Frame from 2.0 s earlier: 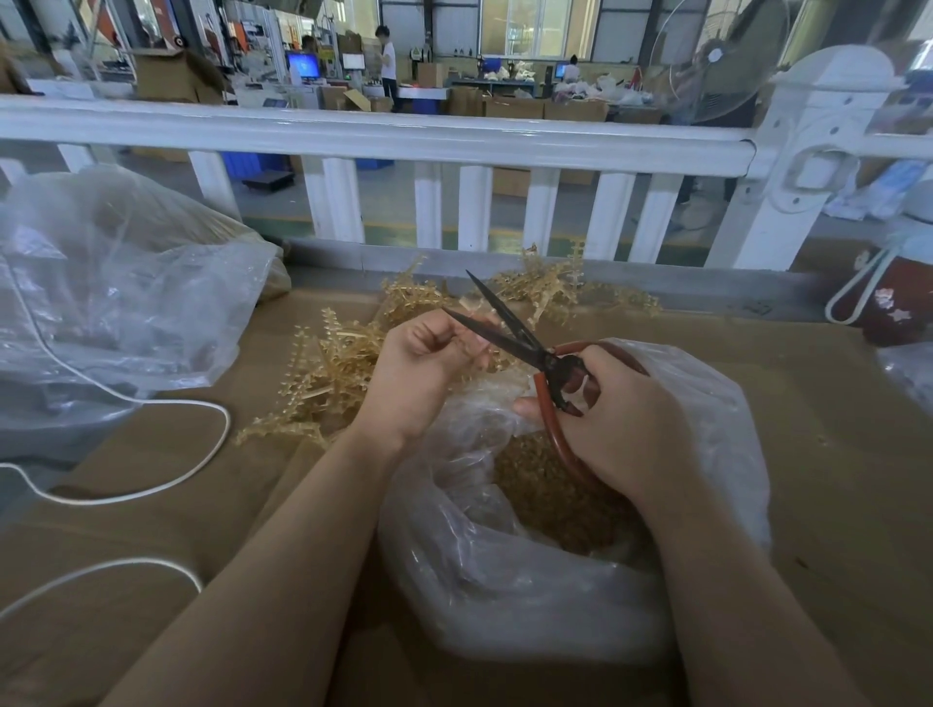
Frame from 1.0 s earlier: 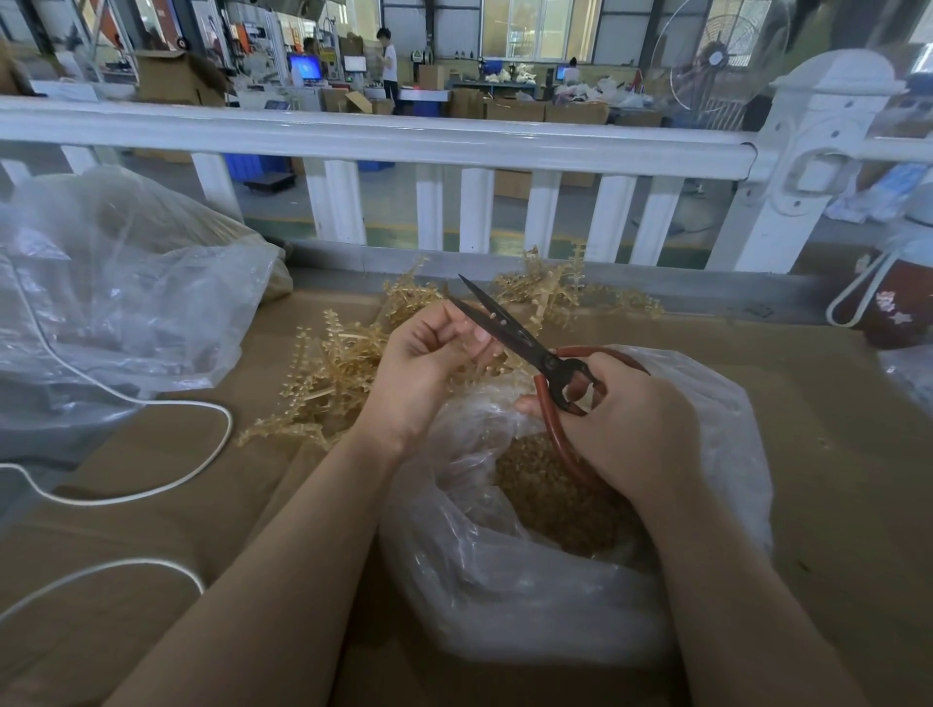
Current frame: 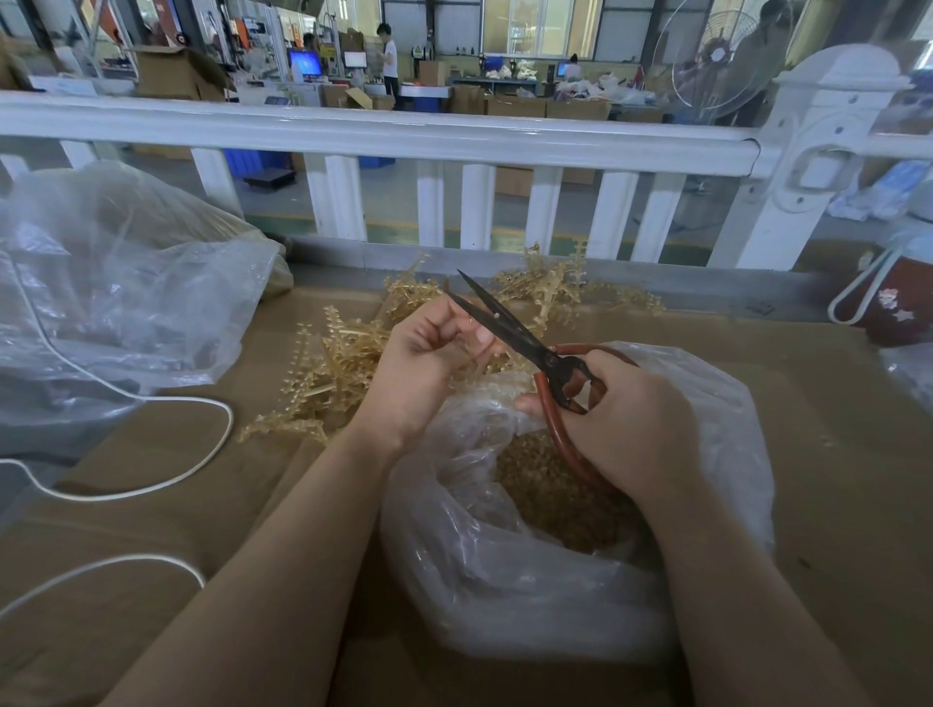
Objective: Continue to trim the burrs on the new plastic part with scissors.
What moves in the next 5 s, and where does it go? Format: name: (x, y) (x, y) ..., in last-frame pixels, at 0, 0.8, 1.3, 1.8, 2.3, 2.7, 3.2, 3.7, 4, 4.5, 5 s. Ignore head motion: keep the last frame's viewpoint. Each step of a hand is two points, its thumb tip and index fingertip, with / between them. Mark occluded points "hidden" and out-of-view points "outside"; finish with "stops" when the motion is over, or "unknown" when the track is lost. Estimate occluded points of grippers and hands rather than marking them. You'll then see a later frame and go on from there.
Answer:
scissors with red handles: (553, 363) (554, 362) (554, 363) (555, 363) (555, 363) (553, 361) (556, 359) (592, 329) (595, 328) (575, 342) (553, 364)
translucent amber plastic sprig: (491, 318) (499, 322) (498, 322) (504, 325) (511, 329) (511, 329) (530, 345) (534, 351) (530, 341) (483, 304) (458, 295)
left hand: (484, 338)/(492, 330) (485, 338)/(492, 327) (476, 329)/(491, 324) (478, 332)/(488, 322) (491, 337)/(499, 331) (491, 335)/(499, 329) (522, 360)/(525, 359) (552, 391)/(554, 386) (544, 375)/(540, 381) (500, 338)/(493, 326) (485, 336)/(481, 323)
right hand: (518, 392)/(555, 387) (525, 387)/(570, 393) (524, 386)/(573, 400) (524, 384)/(572, 394) (521, 390)/(563, 394) (520, 393)/(558, 387) (527, 387)/(541, 393) (551, 352)/(562, 363) (558, 347)/(571, 365) (537, 368)/(559, 366) (513, 395)/(559, 383)

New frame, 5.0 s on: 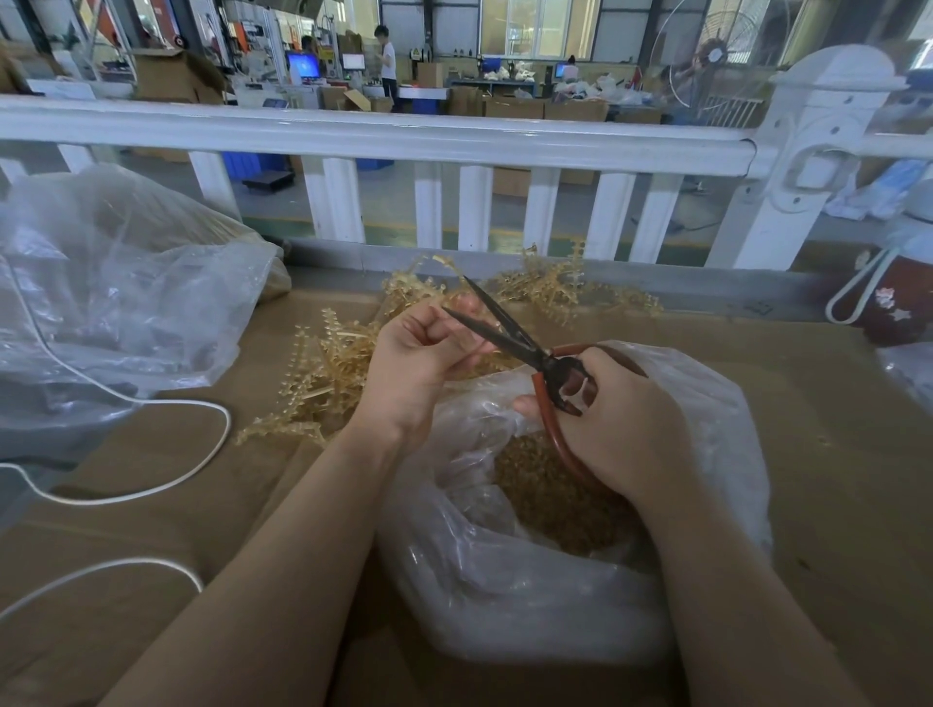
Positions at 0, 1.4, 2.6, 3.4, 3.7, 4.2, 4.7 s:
scissors with red handles: (550, 364) (550, 365) (549, 365) (570, 341) (565, 339) (564, 339) (551, 354)
translucent amber plastic sprig: (455, 296) (464, 309) (472, 311) (518, 342) (519, 339) (508, 316) (490, 309)
left hand: (481, 336)/(478, 324) (484, 342)/(491, 340) (486, 348)/(487, 350) (538, 380)/(534, 370) (542, 383)/(536, 368) (503, 338)/(508, 347) (486, 331)/(486, 352)
right hand: (510, 396)/(556, 384) (515, 392)/(559, 388) (518, 388)/(559, 392) (536, 364)/(548, 383) (534, 370)/(544, 384) (526, 367)/(551, 365) (512, 393)/(564, 382)

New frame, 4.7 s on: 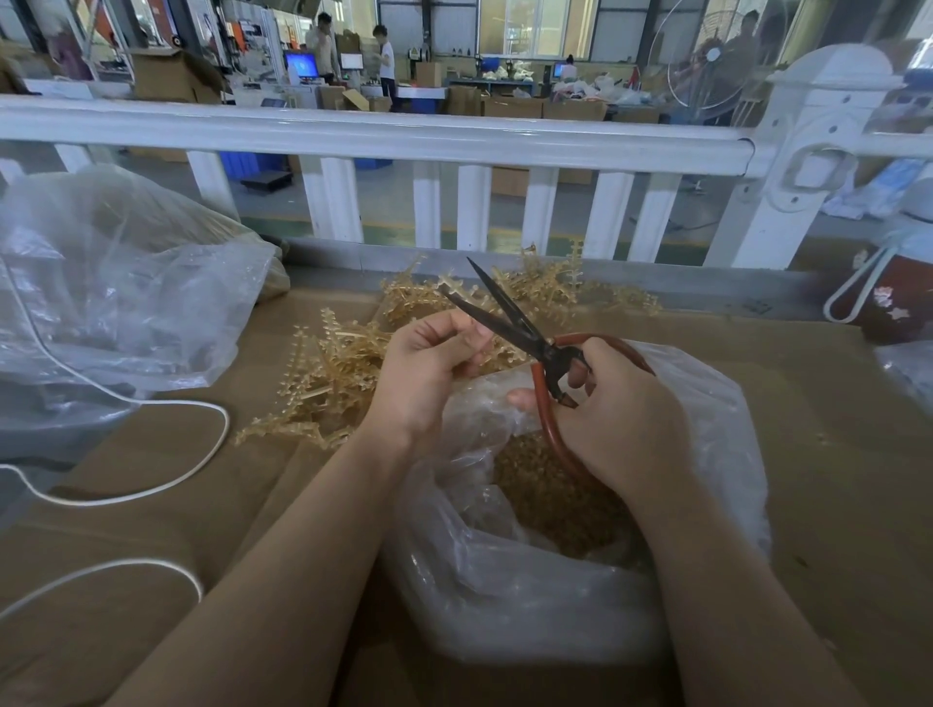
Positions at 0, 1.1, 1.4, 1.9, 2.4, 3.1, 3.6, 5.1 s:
translucent amber plastic sprig: (488, 309) (490, 309) (510, 334) (514, 328) (485, 318) (489, 315) (492, 317) (525, 336)
left hand: (485, 331)/(485, 352) (489, 328)/(491, 339) (513, 358)/(518, 367) (508, 340)/(509, 346) (475, 338)/(484, 335) (475, 334)/(484, 341) (483, 333)/(491, 338) (508, 358)/(514, 360)
right hand: (511, 393)/(563, 382) (511, 382)/(563, 396) (528, 371)/(540, 382) (531, 365)/(546, 372) (506, 389)/(558, 378) (513, 387)/(569, 395) (515, 384)/(566, 398) (533, 368)/(548, 368)

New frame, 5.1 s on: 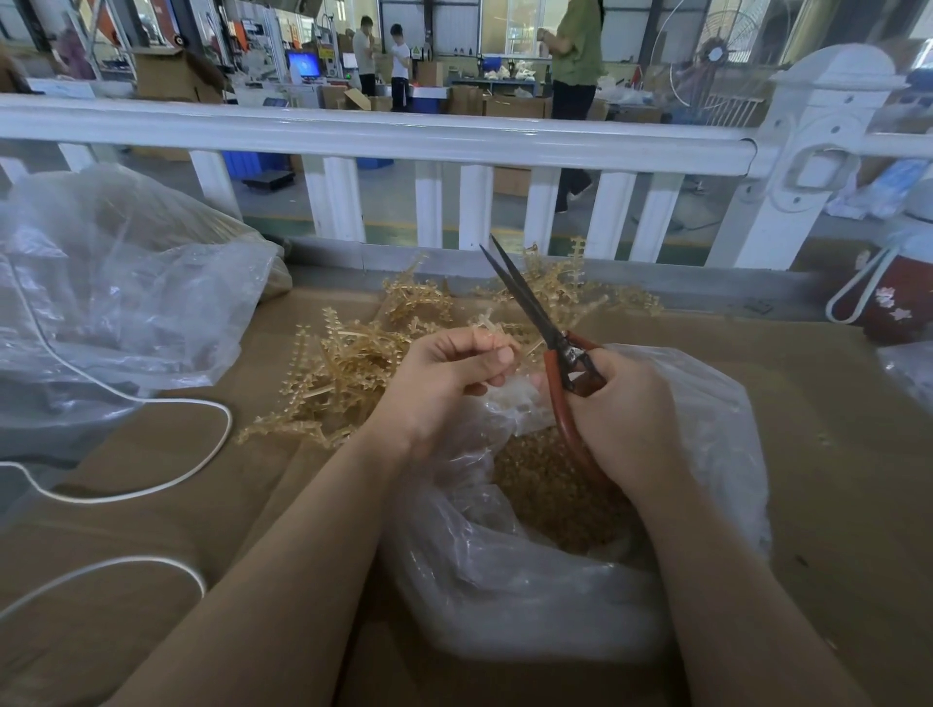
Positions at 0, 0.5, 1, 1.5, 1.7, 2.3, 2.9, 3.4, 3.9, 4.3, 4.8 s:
scissors with red handles: (558, 346) (557, 350) (555, 364) (550, 367) (551, 367) (549, 367) (566, 340) (546, 358) (581, 319) (564, 336) (560, 341)
translucent amber plastic sprig: (528, 335) (524, 334) (504, 331) (495, 328) (494, 328) (497, 326) (515, 337) (528, 368) (515, 329) (500, 300) (485, 296)
left hand: (510, 357)/(517, 359) (495, 335)/(500, 333) (483, 331)/(493, 338) (480, 334)/(496, 321) (477, 338)/(494, 330) (478, 334)/(494, 335) (489, 332)/(500, 327) (519, 383)/(529, 373) (497, 349)/(508, 349) (489, 323)/(498, 324) (497, 330)/(500, 319)
right hand: (536, 367)/(550, 367) (541, 368)/(553, 383) (520, 387)/(566, 379) (521, 389)/(566, 387) (522, 386)/(569, 393) (528, 381)/(567, 396) (536, 362)/(559, 385) (536, 377)/(546, 384) (544, 351)/(566, 351) (533, 365)/(562, 364) (525, 371)/(558, 370)

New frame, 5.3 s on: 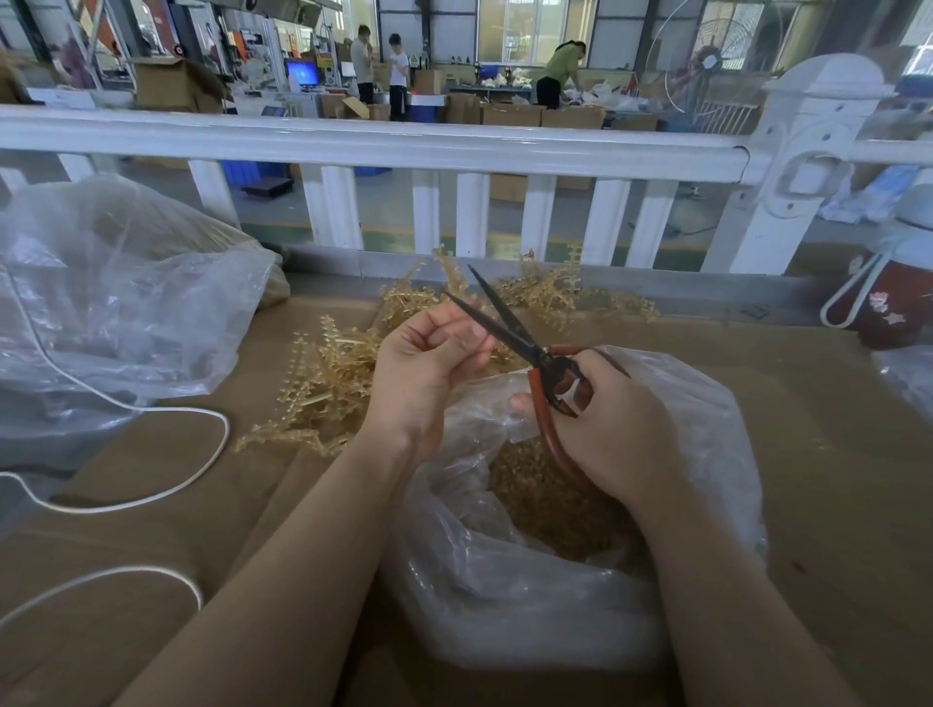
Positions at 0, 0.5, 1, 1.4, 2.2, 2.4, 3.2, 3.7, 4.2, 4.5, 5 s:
scissors with red handles: (545, 363) (542, 367) (542, 367) (545, 365) (543, 366) (558, 350) (587, 332) (585, 333) (591, 331) (583, 335) (548, 366)
translucent amber plastic sprig: (461, 296) (463, 297) (462, 296) (468, 301) (463, 298) (488, 308) (536, 330) (534, 336) (531, 349) (522, 355) (474, 336)
left hand: (485, 332)/(480, 317) (483, 335)/(481, 323) (482, 334)/(477, 320) (494, 343)/(491, 327) (490, 340)/(486, 327) (505, 356)/(495, 339) (511, 324)/(486, 316) (525, 352)/(513, 306) (545, 375)/(540, 367) (521, 351)/(522, 362) (490, 340)/(486, 364)
right hand: (511, 394)/(554, 387) (507, 397)/(551, 393) (507, 402)/(549, 396) (513, 395)/(555, 393) (504, 399)/(550, 399) (523, 377)/(550, 387) (549, 359)/(555, 365) (541, 365)/(550, 373) (547, 361)/(549, 365) (543, 362)/(549, 365) (510, 396)/(546, 383)

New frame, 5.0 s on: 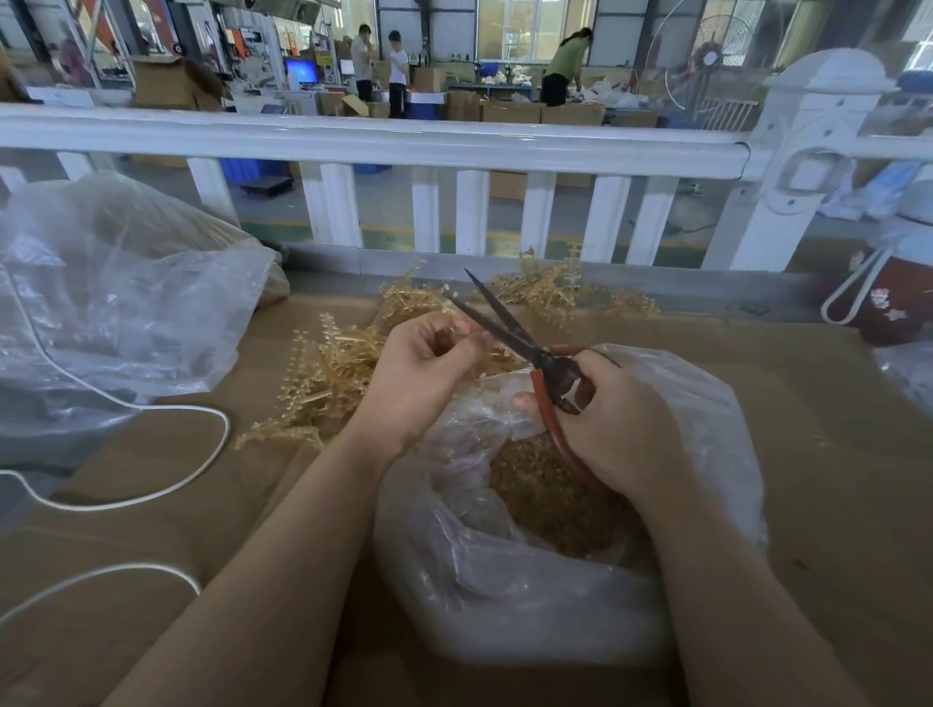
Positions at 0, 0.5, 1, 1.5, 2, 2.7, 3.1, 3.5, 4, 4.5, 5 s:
left hand: (489, 337)/(486, 361) (478, 332)/(494, 333) (484, 323)/(491, 331) (486, 333)/(498, 339) (489, 343)/(504, 338) (472, 334)/(483, 342) (474, 340)/(488, 344) (479, 353)/(493, 352) (479, 349)/(490, 351) (472, 342)/(486, 334) (485, 355)/(498, 352)

